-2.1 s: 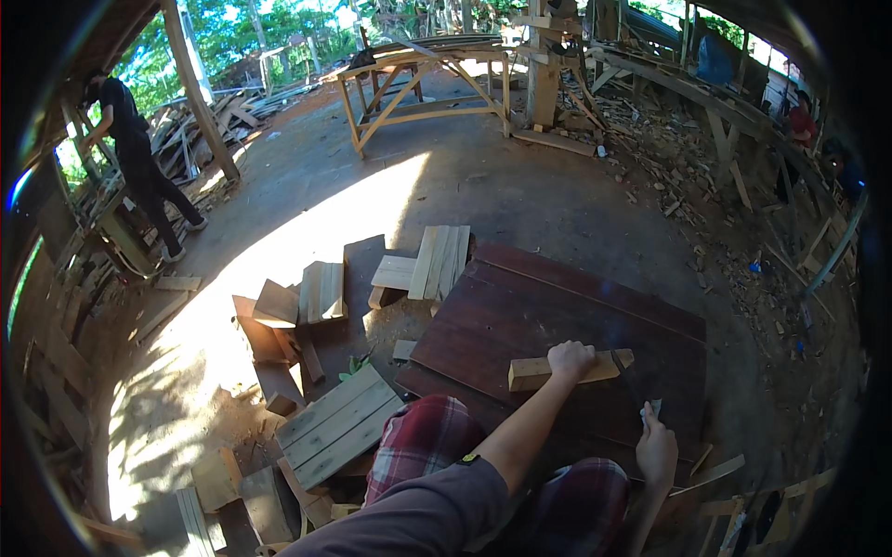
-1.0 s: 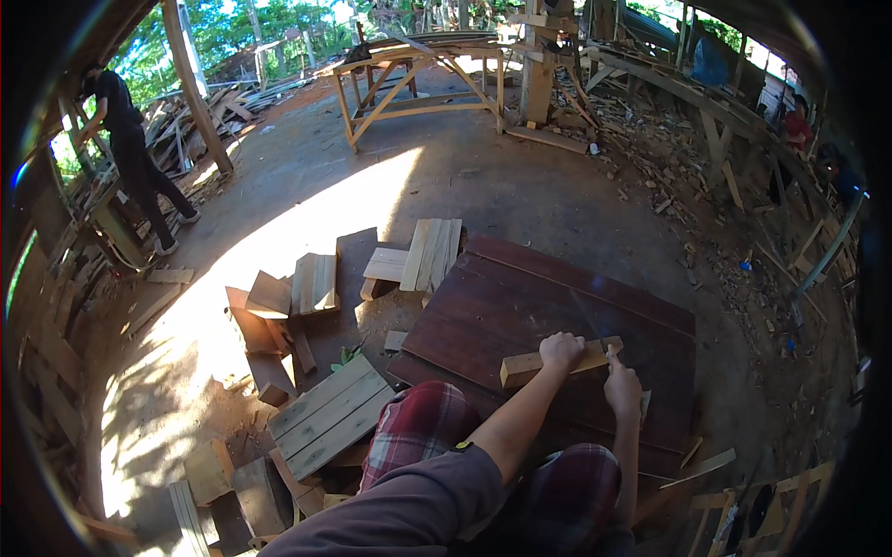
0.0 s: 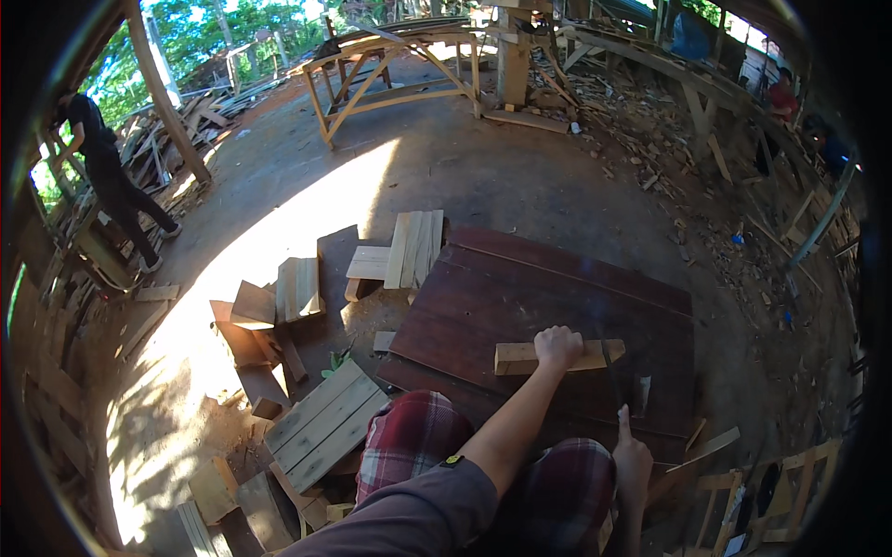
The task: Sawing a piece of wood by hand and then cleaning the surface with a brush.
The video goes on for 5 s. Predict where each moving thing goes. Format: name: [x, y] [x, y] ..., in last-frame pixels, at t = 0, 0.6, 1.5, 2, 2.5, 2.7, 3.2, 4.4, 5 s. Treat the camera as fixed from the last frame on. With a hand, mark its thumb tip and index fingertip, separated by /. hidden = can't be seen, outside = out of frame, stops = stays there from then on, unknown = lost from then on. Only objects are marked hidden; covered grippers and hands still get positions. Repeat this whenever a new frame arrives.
thin hand saw blade with white handle: [612, 373] [608, 352] [604, 345] [608, 350] [608, 366] [607, 360] [604, 341] [610, 363] [609, 352]
right hand: [618, 451]/[629, 407] [612, 416]/[617, 374] [607, 415]/[616, 377] [614, 421]/[620, 381] [610, 438]/[621, 397] [611, 439]/[621, 396] [606, 416]/[615, 376] [617, 420]/[622, 392] [624, 399]/[622, 379]

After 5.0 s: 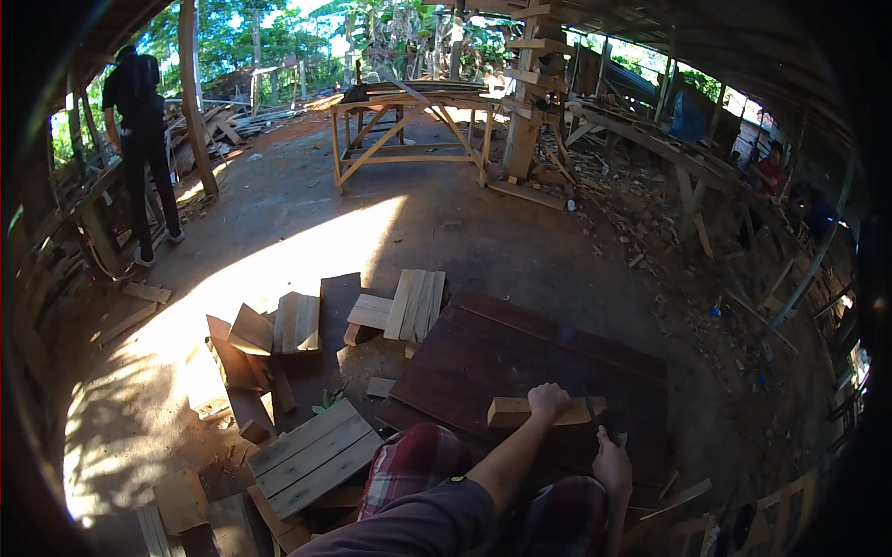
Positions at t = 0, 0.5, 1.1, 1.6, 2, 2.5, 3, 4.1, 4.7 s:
thin hand saw blade with white handle: [591, 407] [589, 390] [593, 415] [587, 403] [589, 397] [599, 424] [593, 419] [594, 423] [588, 397]
right hand: [604, 446]/[602, 430] [588, 444]/[594, 413] [605, 461]/[609, 441] [592, 446]/[598, 426] [594, 441]/[601, 420] [609, 464]/[614, 445] [598, 466]/[605, 442] [604, 474]/[610, 448] [588, 442]/[594, 421]

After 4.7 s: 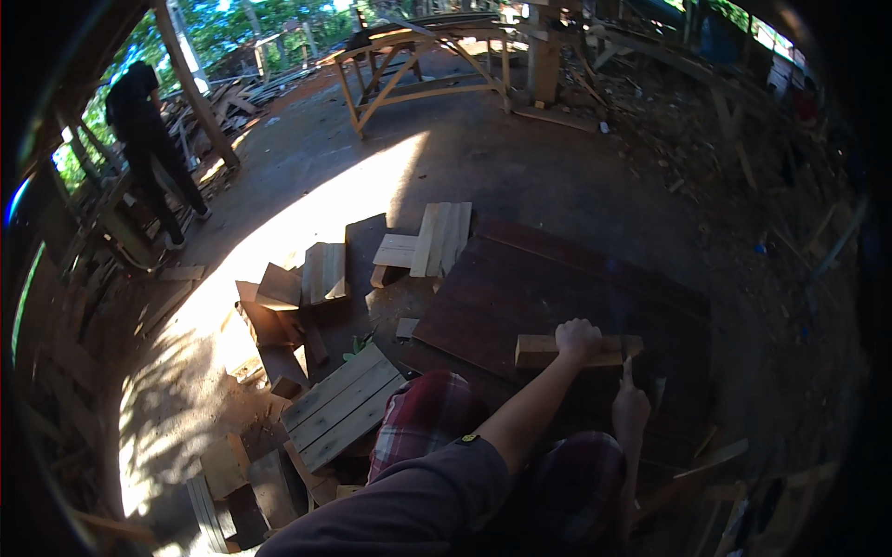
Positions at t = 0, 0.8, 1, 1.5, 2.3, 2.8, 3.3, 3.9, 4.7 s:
thin hand saw blade with white handle: [623, 331] [622, 337] [615, 320] [615, 317] [618, 321] [623, 361] [619, 313] [622, 325] [620, 327]
right hand: [623, 384]/[629, 359] [627, 409]/[635, 372] [622, 388]/[627, 353] [623, 384]/[629, 348] [617, 396]/[626, 361] [620, 438]/[632, 404] [617, 388]/[626, 357] [617, 395]/[630, 364] [614, 393]/[627, 369]

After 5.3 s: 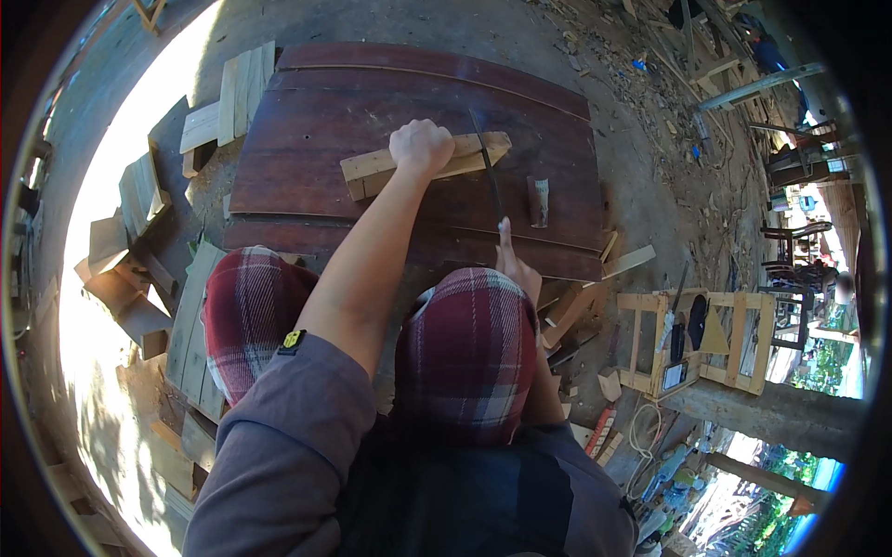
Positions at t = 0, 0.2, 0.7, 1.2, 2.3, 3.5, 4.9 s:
light wooden block with pencil lines: [425, 164] [428, 166] [422, 165] [429, 164] [423, 149] [407, 160] [428, 168]
thin hand saw blade with white handle: [491, 173] [478, 121] [486, 171] [483, 131] [518, 234] [501, 226] [475, 181]
left hand: [439, 131]/[430, 144] [442, 134]/[432, 146] [436, 135]/[428, 148] [442, 132]/[432, 144] [463, 151]/[429, 130] [436, 147]/[405, 139] [450, 153]/[434, 134]
right hand: [499, 255]/[510, 223] [493, 195]/[498, 161] [498, 255]/[508, 225] [493, 212]/[504, 181] [512, 324]/[535, 297] [498, 315]/[515, 291] [471, 253]/[484, 234]

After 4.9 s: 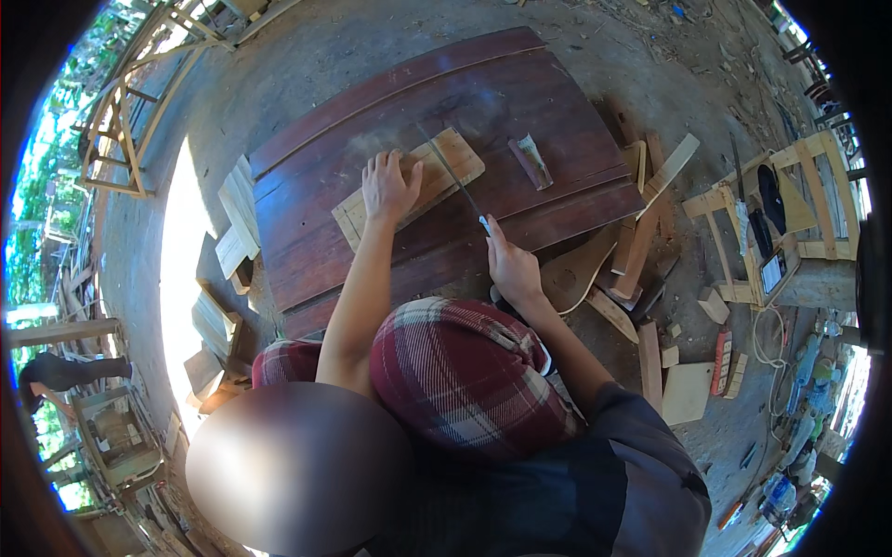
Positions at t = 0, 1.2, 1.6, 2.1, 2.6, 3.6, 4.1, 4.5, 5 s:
thin hand saw blade with white handle: [453, 175] [454, 173] [458, 158] [450, 157] [463, 179] [460, 170] [449, 157] [495, 200] [448, 157]
right hand: [489, 244]/[492, 218] [494, 231]/[506, 232] [479, 221]/[492, 220] [489, 212]/[500, 210] [504, 238]/[516, 235] [504, 235]/[515, 232] [494, 215]/[506, 213] [535, 266]/[547, 264] [489, 213]/[500, 211]

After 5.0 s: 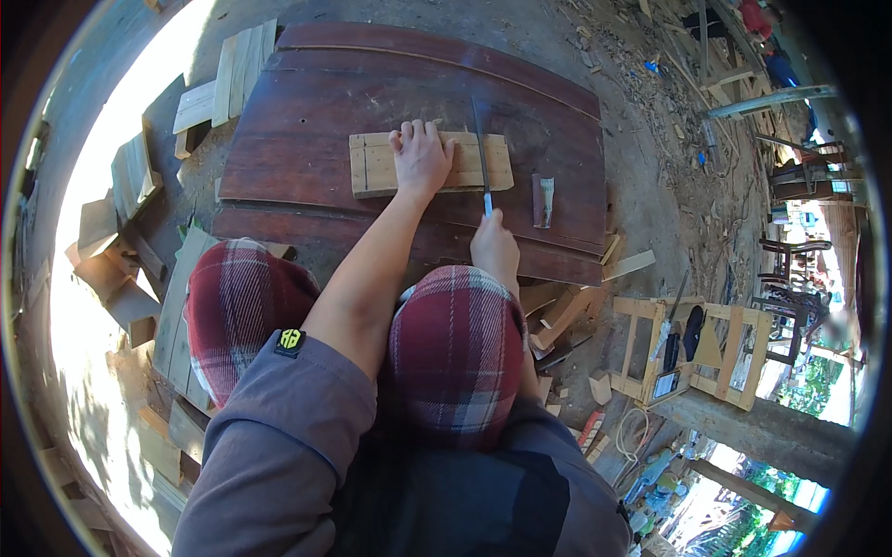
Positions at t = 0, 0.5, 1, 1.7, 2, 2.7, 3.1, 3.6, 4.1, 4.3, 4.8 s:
thin hand saw blade with white handle: [482, 153] [485, 160] [485, 213] [485, 216] [485, 157] [473, 177] [481, 216] [475, 151] [488, 199] [483, 156] [483, 202]
right hand: [484, 221]/[492, 225] [486, 228]/[495, 232] [493, 288]/[500, 291] [488, 296]/[497, 299] [483, 226]/[491, 228] [472, 261]/[480, 256] [486, 297]/[492, 291] [477, 219]/[483, 222] [494, 276]/[503, 278] [480, 224]/[488, 228] [485, 277]/[495, 281]

